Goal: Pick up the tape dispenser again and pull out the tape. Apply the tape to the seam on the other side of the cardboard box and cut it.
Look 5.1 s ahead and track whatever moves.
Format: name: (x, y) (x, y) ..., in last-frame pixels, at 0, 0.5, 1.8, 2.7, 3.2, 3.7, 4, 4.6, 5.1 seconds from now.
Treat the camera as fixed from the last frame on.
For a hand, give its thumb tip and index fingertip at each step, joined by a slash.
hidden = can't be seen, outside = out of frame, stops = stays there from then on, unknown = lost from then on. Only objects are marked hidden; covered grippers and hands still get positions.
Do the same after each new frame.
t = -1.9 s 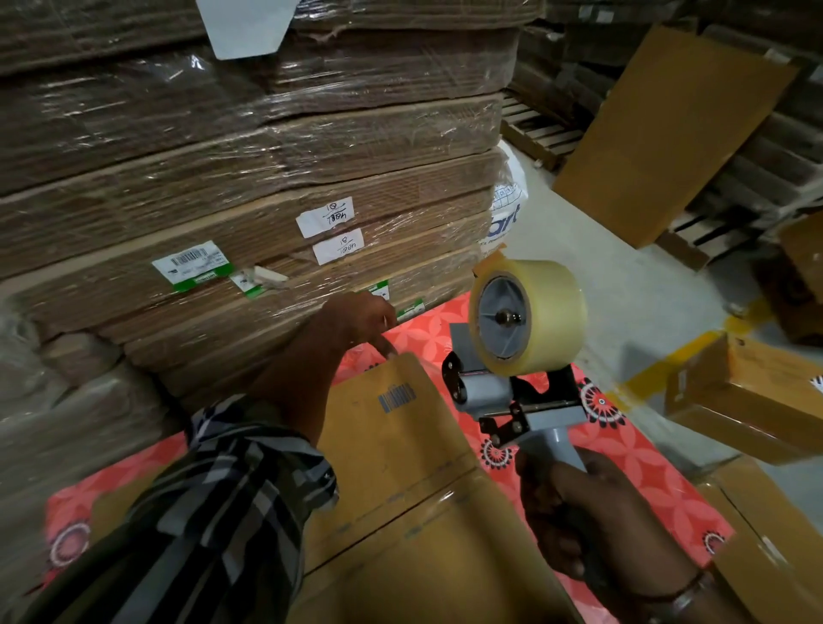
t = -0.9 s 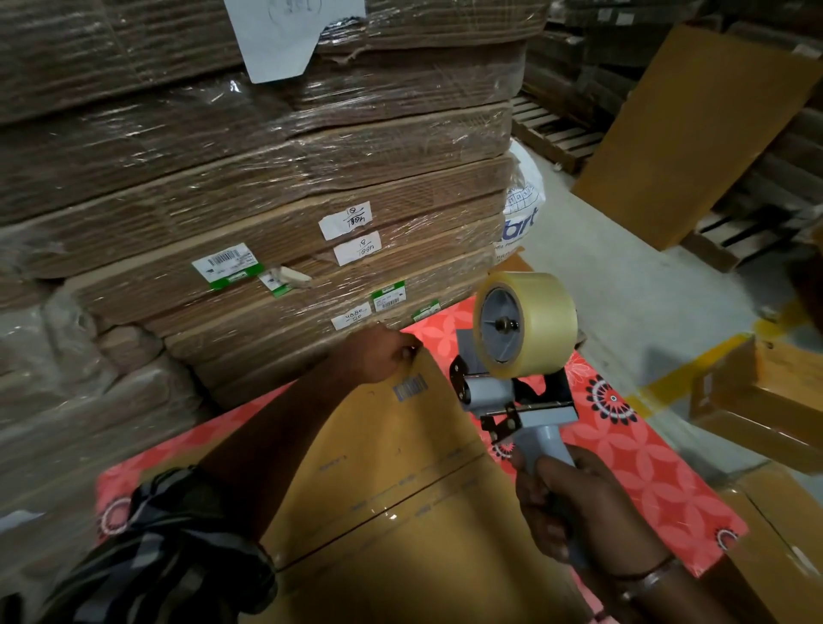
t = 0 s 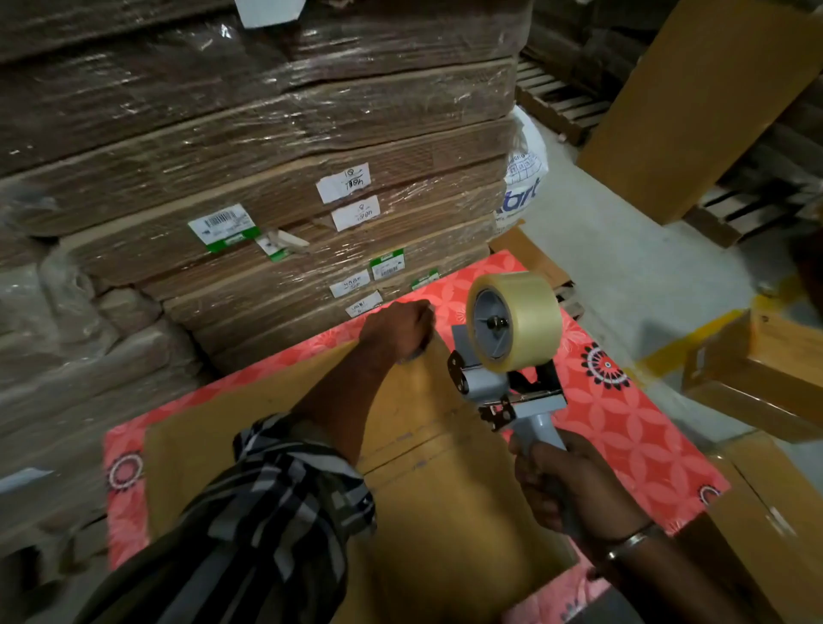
tape dispenser with clear tape roll: (509, 368) hidden hidden (670, 553) (581, 428) (582, 421) (591, 430) stops
brown cardboard box with taped center seam: (379, 489) hidden hidden (381, 508) (388, 514) (387, 513) (385, 504) (377, 501) (372, 509)

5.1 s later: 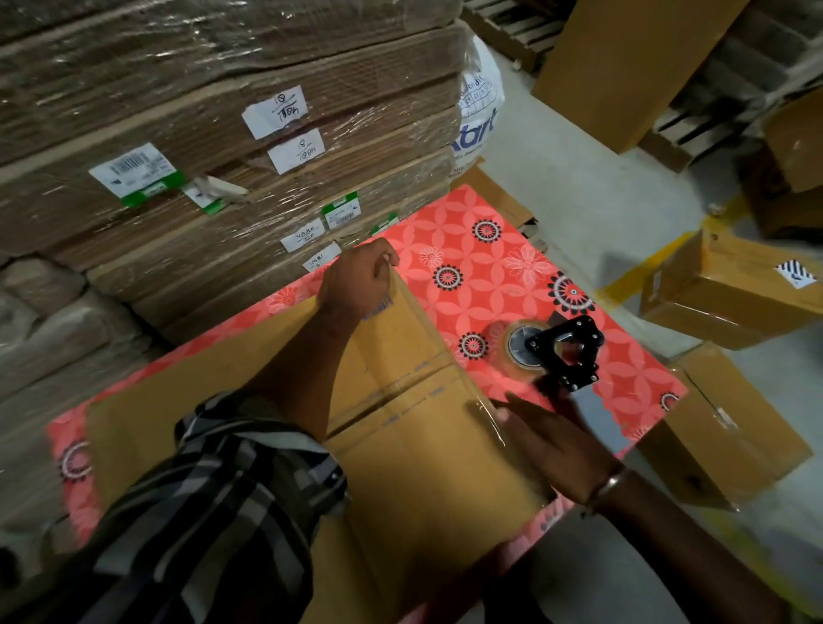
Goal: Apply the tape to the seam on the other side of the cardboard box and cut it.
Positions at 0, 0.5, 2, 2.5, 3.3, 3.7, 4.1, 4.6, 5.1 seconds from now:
brown cardboard box with taped center seam: (350, 457) (341, 478) (330, 490) (336, 501) (330, 483) (321, 476) (292, 445) (279, 440) (296, 472)
left hand: (381, 261)/(392, 260) (433, 307)/(447, 295) (492, 415)/(483, 364) (528, 476)/(522, 427) (328, 392)/(301, 342) (217, 415)/(158, 379) (188, 453)/(116, 452) (212, 527)/(143, 545) outside
right hand: (500, 415)/(484, 399) (467, 411)/(465, 366) (583, 573)/(560, 517) (566, 550)/(546, 547) (527, 572)/(520, 589) (441, 591)/(447, 577) (414, 457)/(411, 405) (367, 432)/(415, 355) (376, 383)/(405, 303)

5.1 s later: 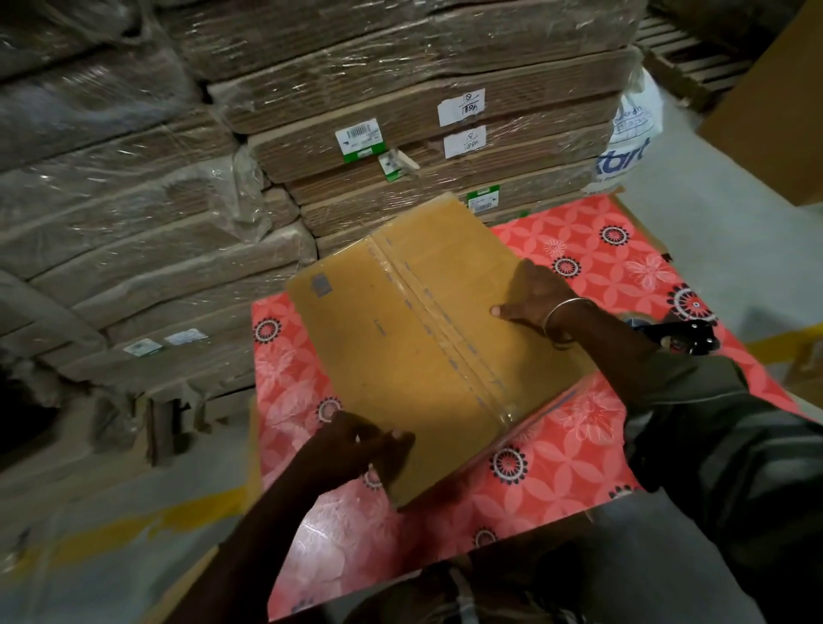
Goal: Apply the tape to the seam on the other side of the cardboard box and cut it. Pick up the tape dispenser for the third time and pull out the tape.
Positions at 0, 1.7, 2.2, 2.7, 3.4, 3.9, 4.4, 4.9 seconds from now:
tape dispenser with clear tape roll: (679, 337) (679, 337) (679, 337) (662, 351) (683, 254) (629, 229) (620, 213) (617, 202)
brown cardboard box with taped center seam: (431, 337) (411, 364) (415, 373) (417, 374) (414, 365) (431, 361) stops
right hand: (492, 313)/(528, 263) (564, 405)/(582, 381) (637, 416)/(657, 394) (671, 407)/(696, 403) (712, 329)/(711, 322) (660, 312)/(638, 301) (647, 291)/(627, 282) (641, 286)/(618, 277)

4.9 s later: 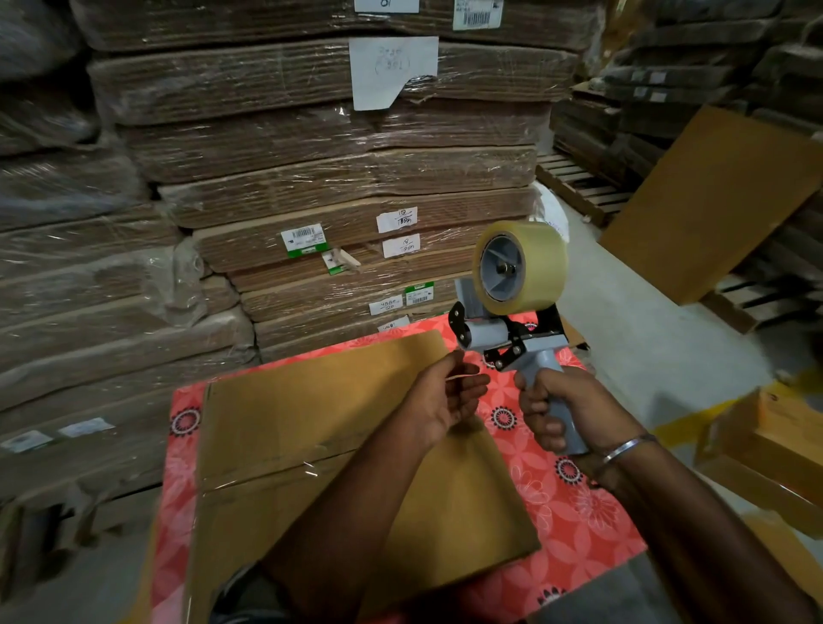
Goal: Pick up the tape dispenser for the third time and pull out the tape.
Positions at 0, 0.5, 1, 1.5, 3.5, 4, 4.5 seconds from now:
tape dispenser with clear tape roll: (514, 318) (512, 318) (474, 274) (481, 290) (485, 334) (502, 364) hidden
brown cardboard box with taped center seam: (345, 463) (345, 463) (345, 463) (345, 463) (365, 461) (366, 473) hidden
left hand: (467, 355)/(479, 373) (452, 366)/(459, 358) (423, 312)/(429, 306) (428, 328)/(426, 329) (438, 333)/(429, 351) (440, 341)/(432, 356) unknown
right hand: (532, 395)/(516, 384) (525, 395)/(512, 382) (465, 326)/(465, 324) (471, 346)/(471, 351) (472, 384)/(471, 390) (498, 430)/(500, 431) unknown

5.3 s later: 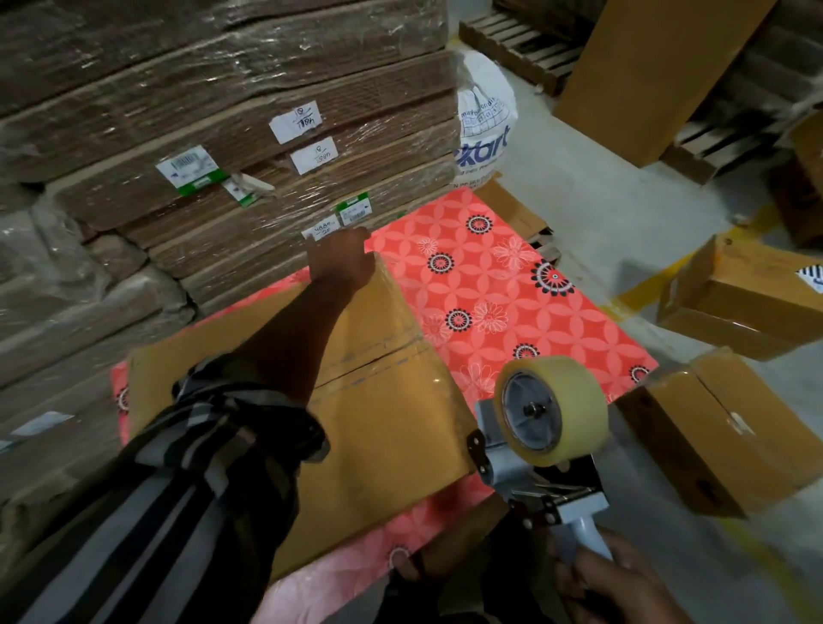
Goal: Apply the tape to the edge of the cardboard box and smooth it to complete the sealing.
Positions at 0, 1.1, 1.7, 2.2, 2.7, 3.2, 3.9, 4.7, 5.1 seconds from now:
tape dispenser with clear tape roll: hidden (509, 367) (557, 412) (540, 416) (592, 394) (544, 335) stops
brown cardboard box with taped center seam: hidden (299, 367) (299, 352) (304, 359) (310, 361) (329, 362) (336, 359) (314, 363) (312, 362)

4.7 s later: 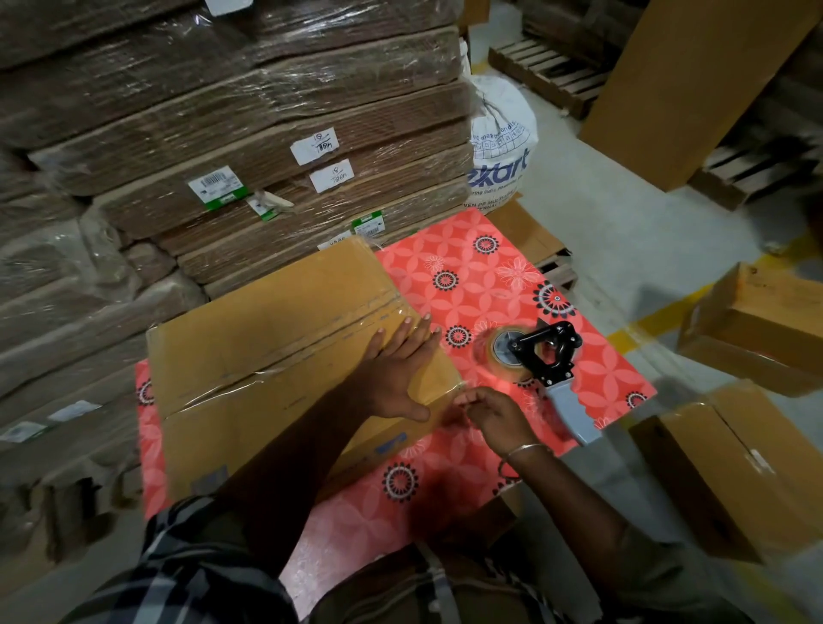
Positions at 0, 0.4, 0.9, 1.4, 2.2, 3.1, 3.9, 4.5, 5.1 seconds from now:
left hand: (425, 419)/(437, 331) (425, 417)/(438, 330) (427, 417)/(438, 329) (426, 418)/(438, 330) (434, 413)/(432, 327) (398, 350)/(397, 313) (338, 299)/(308, 268) stops
right hand: (466, 415)/(455, 409) (472, 420)/(472, 378) (476, 426)/(481, 392) (450, 433)/(459, 384) (458, 395)/(459, 350) (417, 347)/(419, 324) (358, 289)/(376, 288) (345, 250)/(362, 248) (324, 228)/(350, 241)

